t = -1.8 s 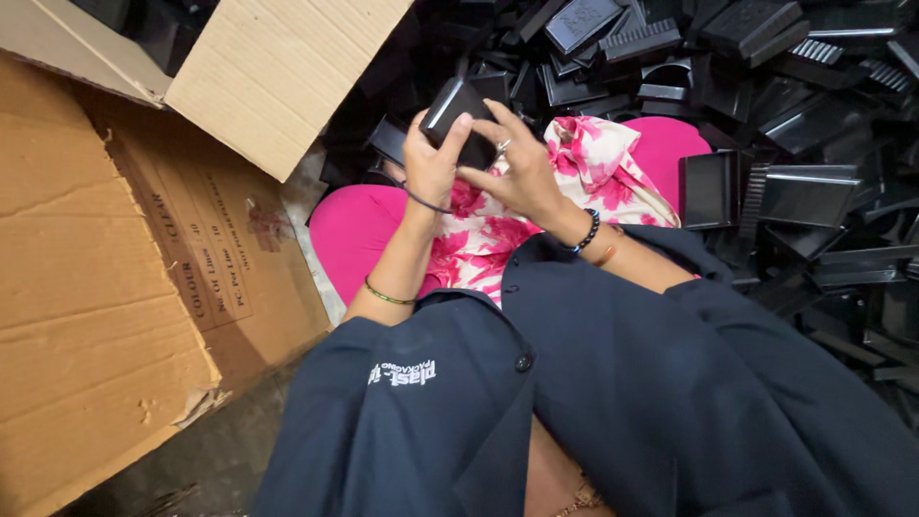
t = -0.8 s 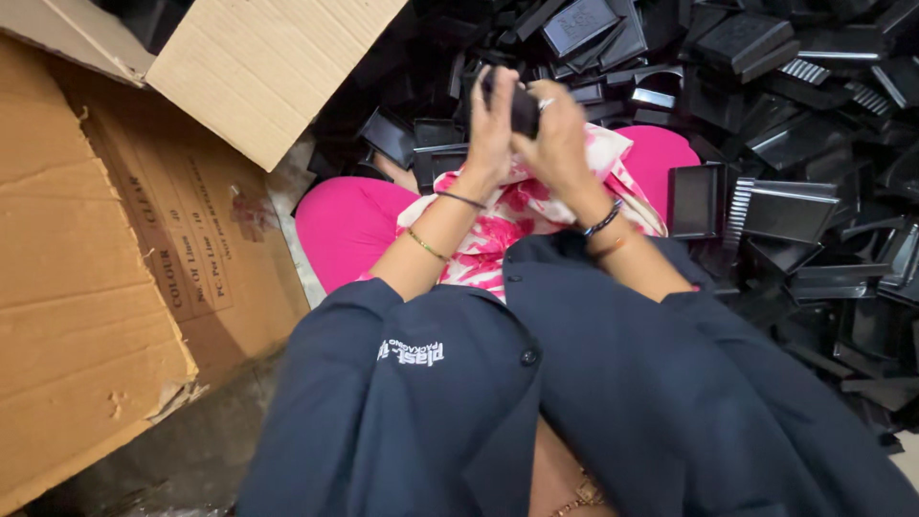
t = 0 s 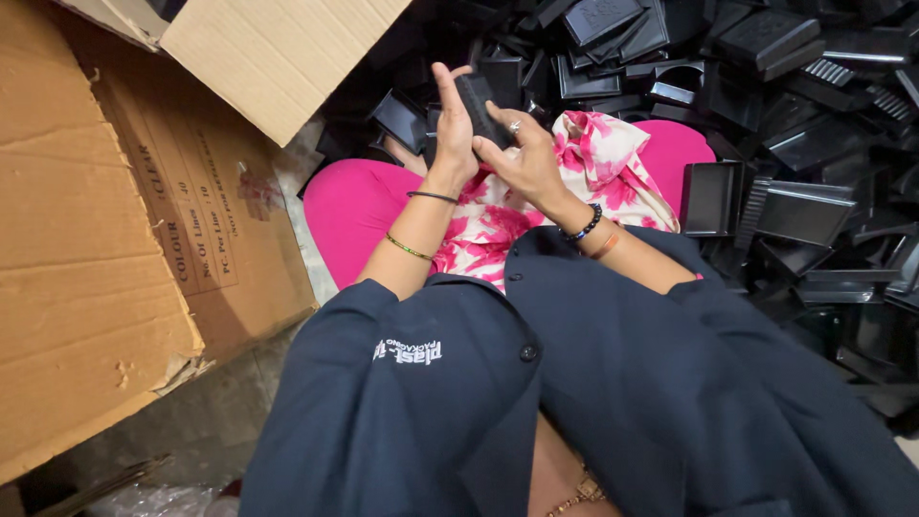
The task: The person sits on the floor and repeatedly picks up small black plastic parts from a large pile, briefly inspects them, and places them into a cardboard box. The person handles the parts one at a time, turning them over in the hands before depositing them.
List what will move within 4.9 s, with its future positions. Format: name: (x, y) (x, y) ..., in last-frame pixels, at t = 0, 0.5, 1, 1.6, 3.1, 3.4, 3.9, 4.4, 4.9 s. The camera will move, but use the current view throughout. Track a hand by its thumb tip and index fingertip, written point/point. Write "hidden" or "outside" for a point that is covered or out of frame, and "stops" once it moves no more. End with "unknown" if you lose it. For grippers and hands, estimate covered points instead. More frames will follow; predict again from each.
black plastic case: (602, 14) (602, 14) (599, 10) (518, 124) (503, 118) (508, 130) (510, 105) hidden hidden
left hand: (432, 70)/(472, 67) (479, 124)/(434, 106) (498, 93)/(488, 84) (485, 61)/(545, 96) (473, 73)/(514, 94) (478, 73)/(521, 98) (463, 60)/(494, 85) unknown
right hand: (478, 145)/(491, 103) (497, 166)/(504, 125) (554, 41)/outside (522, 175)/(516, 96) (512, 175)/(500, 98) (516, 185)/(505, 110) (520, 138)/(523, 101) (559, 54)/(571, 31) (486, 73)/(507, 54)

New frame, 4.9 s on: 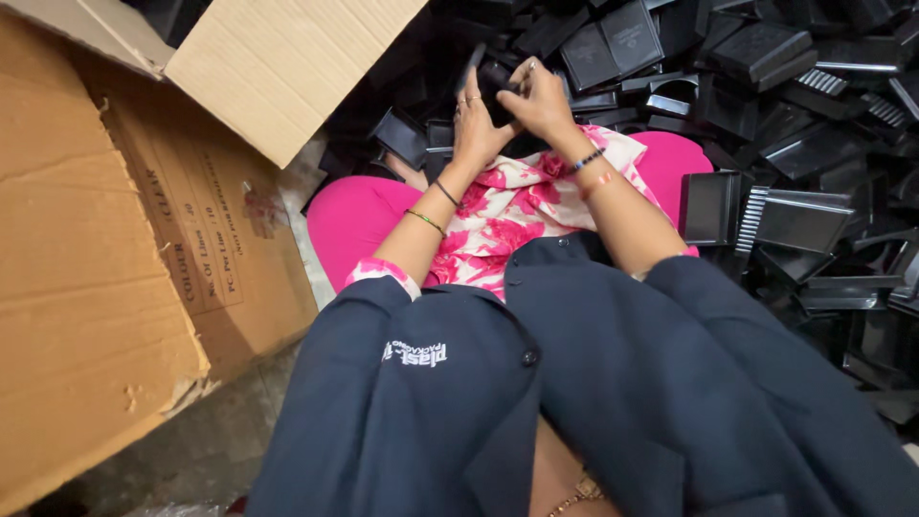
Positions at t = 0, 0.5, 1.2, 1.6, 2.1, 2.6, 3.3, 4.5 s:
black plastic tray: (492, 86) (437, 150) (448, 153) (449, 139) (469, 128) hidden hidden hidden
black plastic ribbed lid: hidden hidden (506, 10) (471, 117) (479, 116) hidden hidden hidden
black plastic tray: hidden hidden hidden hidden hidden hidden (440, 99) (454, 159)
left hand: (523, 115)/(468, 53) (405, 87)/(433, 88) (402, 88)/(452, 89) (412, 78)/(465, 87) (423, 80)/(458, 83) unknown

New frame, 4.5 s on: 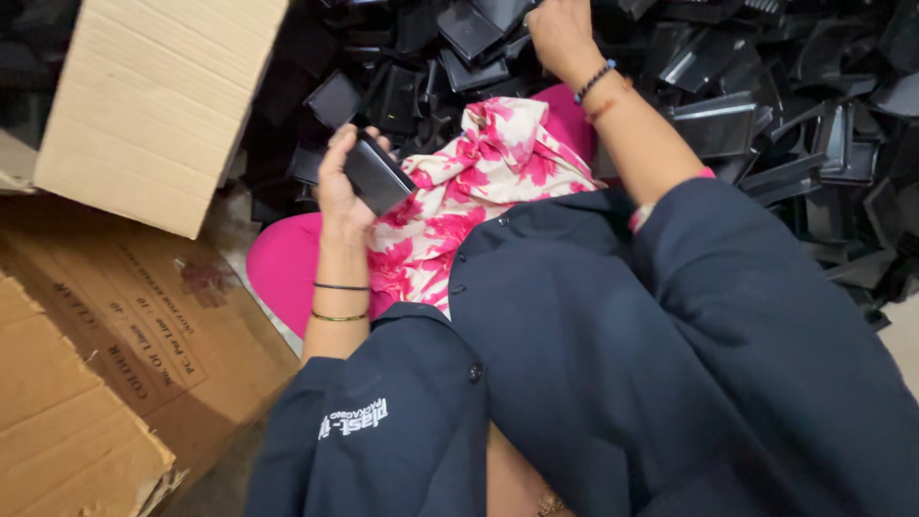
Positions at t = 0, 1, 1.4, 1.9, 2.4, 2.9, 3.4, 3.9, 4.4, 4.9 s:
black plastic tray: (376, 174) (393, 149) (385, 144) hidden hidden hidden hidden hidden hidden hidden
black plastic ribbed lid: hidden hidden hidden hidden (472, 30) (537, 22) (515, 20) (430, 55) (397, 97) (385, 113)
black plastic tray: hidden hidden hidden hidden hidden hidden (378, 17) (366, 105) (364, 123) (378, 120)
left hand: (351, 134)/(355, 128) (321, 118)/(365, 82) (376, 115)/(360, 88) (211, 48)/(153, 45) (382, 177)/(373, 150) (336, 90)/(289, 48) (423, 26)/(395, 9) (384, 133)/(354, 56) (297, 101)/(336, 63) (361, 90)/(348, 68)
right hand: (528, 29)/(530, 26) (410, 166)/(409, 125) (414, 153)/(409, 117) (411, 47)/(425, 8) (457, 56)/(468, 4) (513, 21)/outside (497, 34)/(519, 1) (440, 93)/(441, 51) (399, 129)/(396, 91) (391, 153)/(386, 110)

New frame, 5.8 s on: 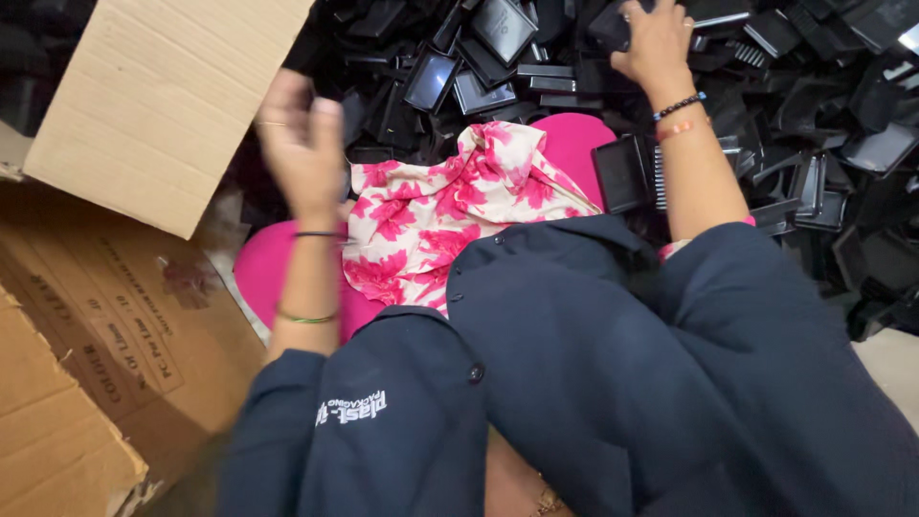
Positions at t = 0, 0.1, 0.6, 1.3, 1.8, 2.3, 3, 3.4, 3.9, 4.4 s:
black plastic tray: (616, 26) (615, 26) (361, 167) (355, 187) (376, 154) (377, 147) (269, 85) hidden hidden hidden
black plastic ribbed lid: hidden hidden hidden (412, 71) (396, 113) (388, 135) (278, 76) hidden hidden hidden
black plastic ribbed lid: hidden hidden hidden (505, 33) (505, 33) (505, 33) (505, 33) (516, 55) (528, 80) (381, 111)
black plastic tray: hidden hidden hidden hidden hidden hidden hidden (395, 116) (396, 102) (366, 125)
left hand: (320, 104)/(279, 77) (381, 122)/(372, 106) (297, 158)/(352, 119) (341, 133)/(337, 130) (319, 100)/(364, 83) (339, 105)/(359, 86) (343, 112)/(331, 87) (335, 99)/(321, 81) (417, 106)/(399, 97) (327, 100)/(356, 77)

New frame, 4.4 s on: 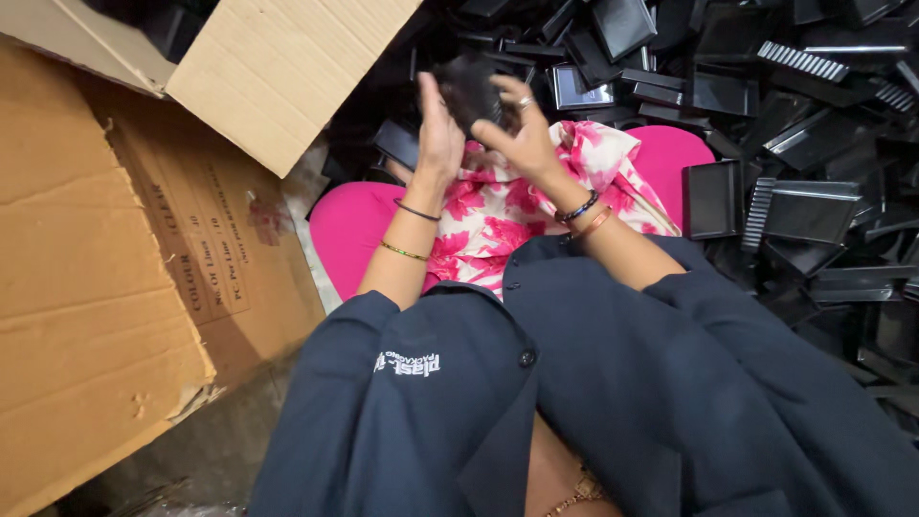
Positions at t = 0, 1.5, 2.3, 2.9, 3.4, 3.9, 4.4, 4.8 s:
black plastic ribbed lid: (478, 92) (462, 116) hidden hidden hidden hidden hidden hidden
black plastic tray: (623, 23) (623, 23) (623, 14) (647, 35) (477, 109) (473, 139) (492, 148) (468, 136)
black plastic ribbed lid: hidden hidden hidden hidden hidden outside (505, 85) (480, 112)
left hand: (427, 73)/(459, 55) (409, 65)/(458, 76) (320, 53)/(249, 38) (543, 95)/(547, 93) (473, 66)/(483, 75) (467, 110)/(468, 94) (493, 78)/(513, 80) (416, 69)/(468, 62)
right hand: (476, 128)/(492, 77) (470, 169)/(473, 109) (624, 7)/outside (613, 17)/(644, 14) (493, 96)/(504, 85) (702, 31)/outside (512, 121)/(532, 87) (482, 145)/(493, 109)

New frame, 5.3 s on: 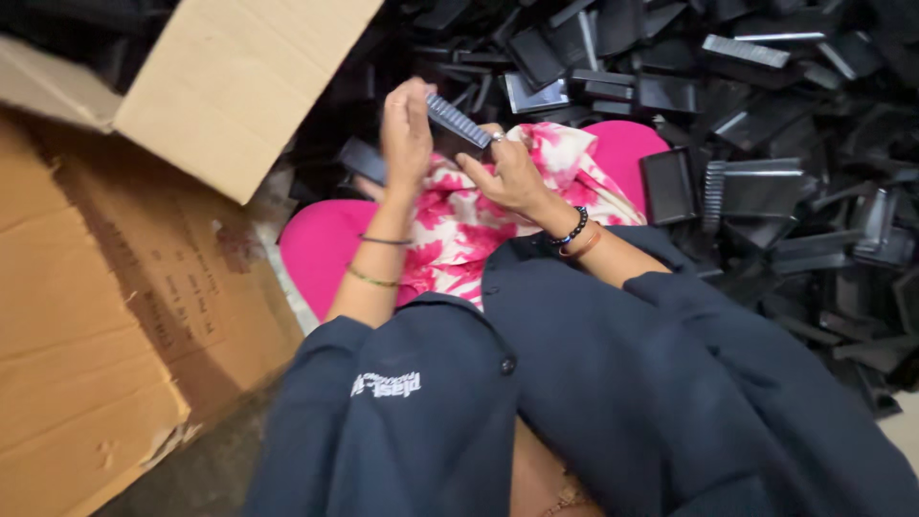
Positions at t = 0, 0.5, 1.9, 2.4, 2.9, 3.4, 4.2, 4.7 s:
black plastic case: hidden hidden (457, 111) (455, 124) (433, 128) hidden hidden hidden
black plastic tray: (669, 187) (669, 187) (669, 187) (669, 187) (669, 187) (669, 163) (473, 157) (466, 166)
black plastic ribbed lid: hidden hidden hidden hidden hidden hidden (719, 75) (478, 128)
left hand: (407, 89)/(428, 102) (241, 28)/(135, 35) (403, 75)/(449, 78) (414, 81)/(438, 72) (446, 117)/(434, 80) unknown
right hand: (459, 167)/(465, 140) (602, 86)/(631, 66) (459, 137)/(474, 90) (449, 160)/(458, 113) (455, 144)/(445, 138) (620, 162)/(644, 150) (677, 99)/(682, 87) (477, 160)/(485, 122)

